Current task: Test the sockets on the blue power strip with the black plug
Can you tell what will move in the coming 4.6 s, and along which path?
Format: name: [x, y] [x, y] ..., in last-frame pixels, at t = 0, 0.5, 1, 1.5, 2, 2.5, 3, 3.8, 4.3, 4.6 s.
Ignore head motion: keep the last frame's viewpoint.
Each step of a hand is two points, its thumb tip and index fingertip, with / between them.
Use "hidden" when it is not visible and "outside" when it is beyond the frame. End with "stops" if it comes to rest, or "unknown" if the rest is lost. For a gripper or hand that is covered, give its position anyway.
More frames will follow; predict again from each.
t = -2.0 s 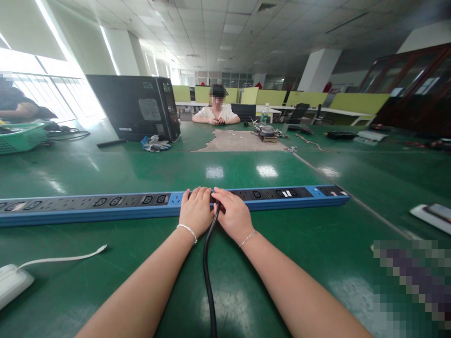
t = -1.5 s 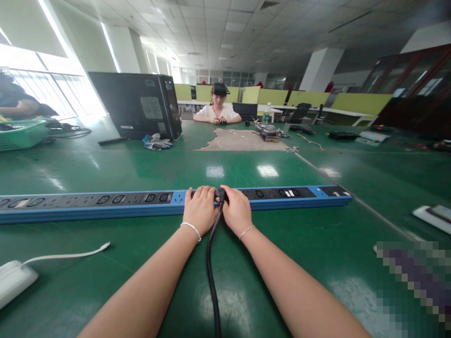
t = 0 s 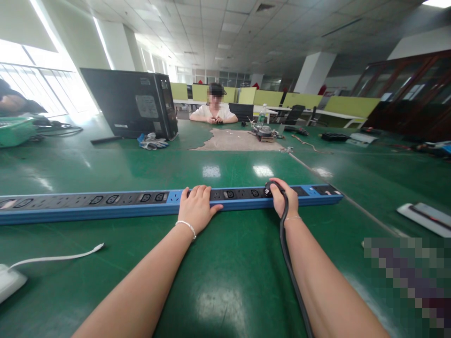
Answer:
black plug with cable: [271, 186] [268, 187] [268, 190] [271, 191] [269, 190] [270, 192] [270, 191] [304, 187] stops
right hand: [273, 185]/[269, 181] [269, 187]/[265, 182] [268, 192]/[265, 185] [268, 193]/[266, 185] [265, 190]/[265, 184] [266, 192]/[266, 184] [266, 190]/[265, 186] [305, 183]/[305, 184] [305, 184]/[304, 186] unknown

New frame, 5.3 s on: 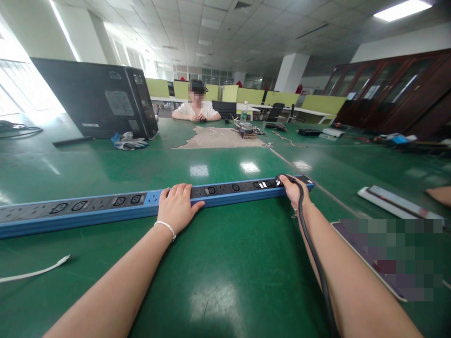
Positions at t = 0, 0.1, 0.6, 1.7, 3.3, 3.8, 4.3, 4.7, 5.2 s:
black plug with cable: [280, 179] [281, 180] [282, 181] [281, 181] hidden [291, 181] [290, 180] [292, 180] [296, 178]

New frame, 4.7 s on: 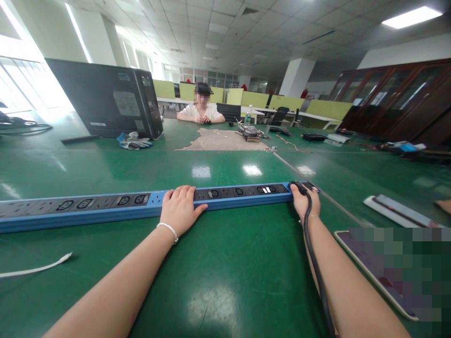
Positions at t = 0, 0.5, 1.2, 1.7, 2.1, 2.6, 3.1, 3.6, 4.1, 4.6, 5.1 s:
black plug with cable: [295, 186] [300, 183] [287, 185] [285, 186] [286, 186] [286, 187] [296, 181] [261, 185] [253, 186] stops
right hand: [293, 186]/[296, 184] [303, 183]/[302, 182] [289, 182]/[291, 182] [284, 187]/[286, 184] [283, 188]/[286, 184] [285, 188]/[286, 185] [298, 182]/[296, 182] [265, 183]/[265, 177] [253, 186]/[253, 180] [251, 190]/[251, 183] [251, 189]/[252, 183]

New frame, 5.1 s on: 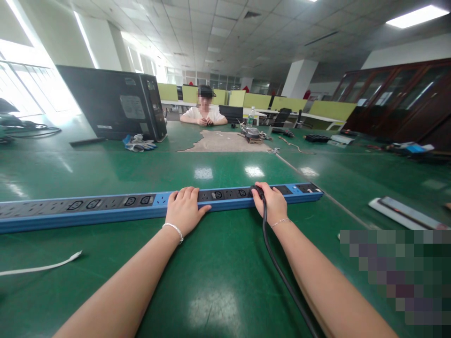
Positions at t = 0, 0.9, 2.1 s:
black plug with cable: [257, 190] [265, 184] [209, 190]
right hand: [255, 191]/[255, 185] [268, 184]/[262, 182] [204, 189]/[207, 186]

